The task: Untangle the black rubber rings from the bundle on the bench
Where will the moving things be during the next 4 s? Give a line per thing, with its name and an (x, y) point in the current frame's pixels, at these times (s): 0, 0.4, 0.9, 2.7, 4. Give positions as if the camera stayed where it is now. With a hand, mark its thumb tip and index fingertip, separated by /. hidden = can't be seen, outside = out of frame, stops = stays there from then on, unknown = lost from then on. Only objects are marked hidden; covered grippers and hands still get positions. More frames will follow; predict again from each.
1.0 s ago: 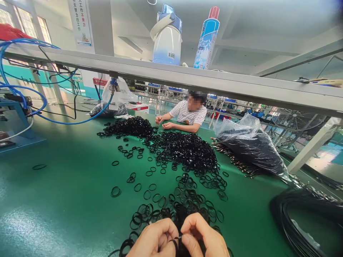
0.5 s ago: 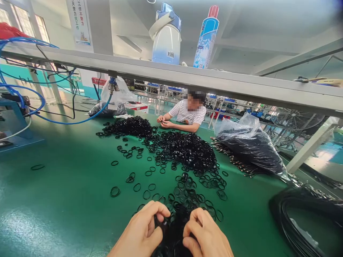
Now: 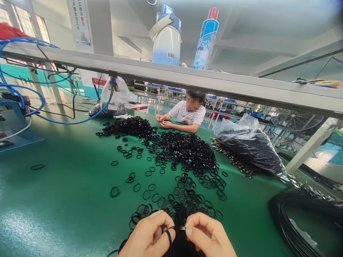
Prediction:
bundle of black rubber rings: (178, 230) (178, 230) (178, 230) (175, 239) (174, 236)
black rubber ring: (169, 238) (170, 241) (172, 243) (161, 228) (164, 231)
left hand: (176, 229)/(172, 243) (178, 231)/(176, 228) (176, 232)/(180, 233) (174, 219)/(177, 215) (171, 222)/(177, 220)
right hand: (185, 229)/(187, 236) (185, 230)/(184, 238) (186, 228)/(185, 235) (180, 227)/(175, 224) (178, 237)/(181, 220)

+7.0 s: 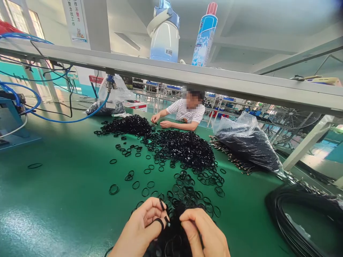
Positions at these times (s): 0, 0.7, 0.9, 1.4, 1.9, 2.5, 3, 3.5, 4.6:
bundle of black rubber rings: (174, 234) (174, 234) (177, 236) (177, 227) (178, 230) (182, 220) (184, 226) stops
black rubber ring: (159, 223) (156, 218) (159, 225) (149, 212) (154, 216) (162, 211) hidden hidden hidden
left hand: (167, 225)/(166, 215) (162, 217)/(161, 219) (163, 220)/(164, 227) (152, 210)/(167, 204) (161, 208)/(167, 206) (163, 209)/(174, 213) (158, 206)/(171, 204) (153, 215)/(174, 210) (154, 219)/(175, 199)
right hand: (182, 223)/(176, 225) (193, 214)/(193, 221) (193, 219)/(193, 223) (208, 206)/(195, 198) (203, 205)/(194, 200) (209, 214)/(194, 204) (209, 202)/(199, 200) (212, 203)/(200, 201) (212, 205)/(198, 199)

